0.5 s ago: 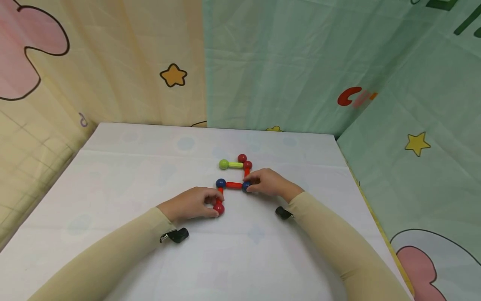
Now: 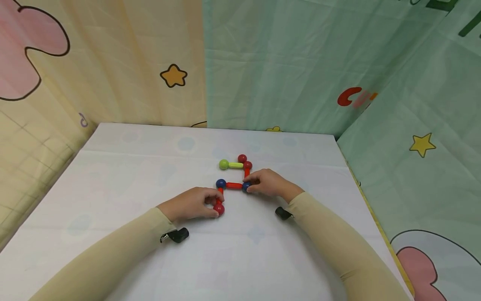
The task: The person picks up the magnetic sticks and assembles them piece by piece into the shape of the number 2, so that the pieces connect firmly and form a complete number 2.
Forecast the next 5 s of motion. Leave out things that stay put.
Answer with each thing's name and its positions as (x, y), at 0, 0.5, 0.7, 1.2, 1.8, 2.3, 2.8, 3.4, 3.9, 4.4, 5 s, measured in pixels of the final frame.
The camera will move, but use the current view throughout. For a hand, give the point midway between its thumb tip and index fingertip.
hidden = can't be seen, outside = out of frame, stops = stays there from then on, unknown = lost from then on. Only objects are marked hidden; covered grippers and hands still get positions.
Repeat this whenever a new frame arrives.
magnetic stick and ball assembly: (234, 186) (233, 186) (231, 186) (224, 186) (221, 174) (221, 170) stops
lime green magnetic stick: hidden hidden hidden hidden (175, 206) (175, 206) (175, 206) (175, 206) (174, 205) (180, 197) (198, 185)
left hand: (219, 211) (219, 211) (217, 212) (209, 211) (206, 196) (206, 191) (205, 190) (181, 206) (171, 209) (178, 200) (195, 188)
right hand: (243, 188) (242, 188) (241, 188) (234, 187) (230, 176) (229, 171) stops

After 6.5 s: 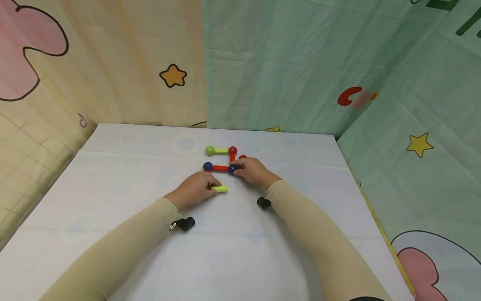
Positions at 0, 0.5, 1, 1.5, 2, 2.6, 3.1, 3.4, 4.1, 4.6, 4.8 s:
red magnetic ball: (243, 159) (243, 159) (243, 159) (243, 159) (243, 159) (244, 161) (245, 164) (247, 169) (243, 181) (238, 185) (237, 186)
right hand: (230, 169) (230, 169) (230, 169) (231, 168) (241, 159) (242, 161) (244, 165) (245, 170) (241, 182) (237, 186) (235, 187)

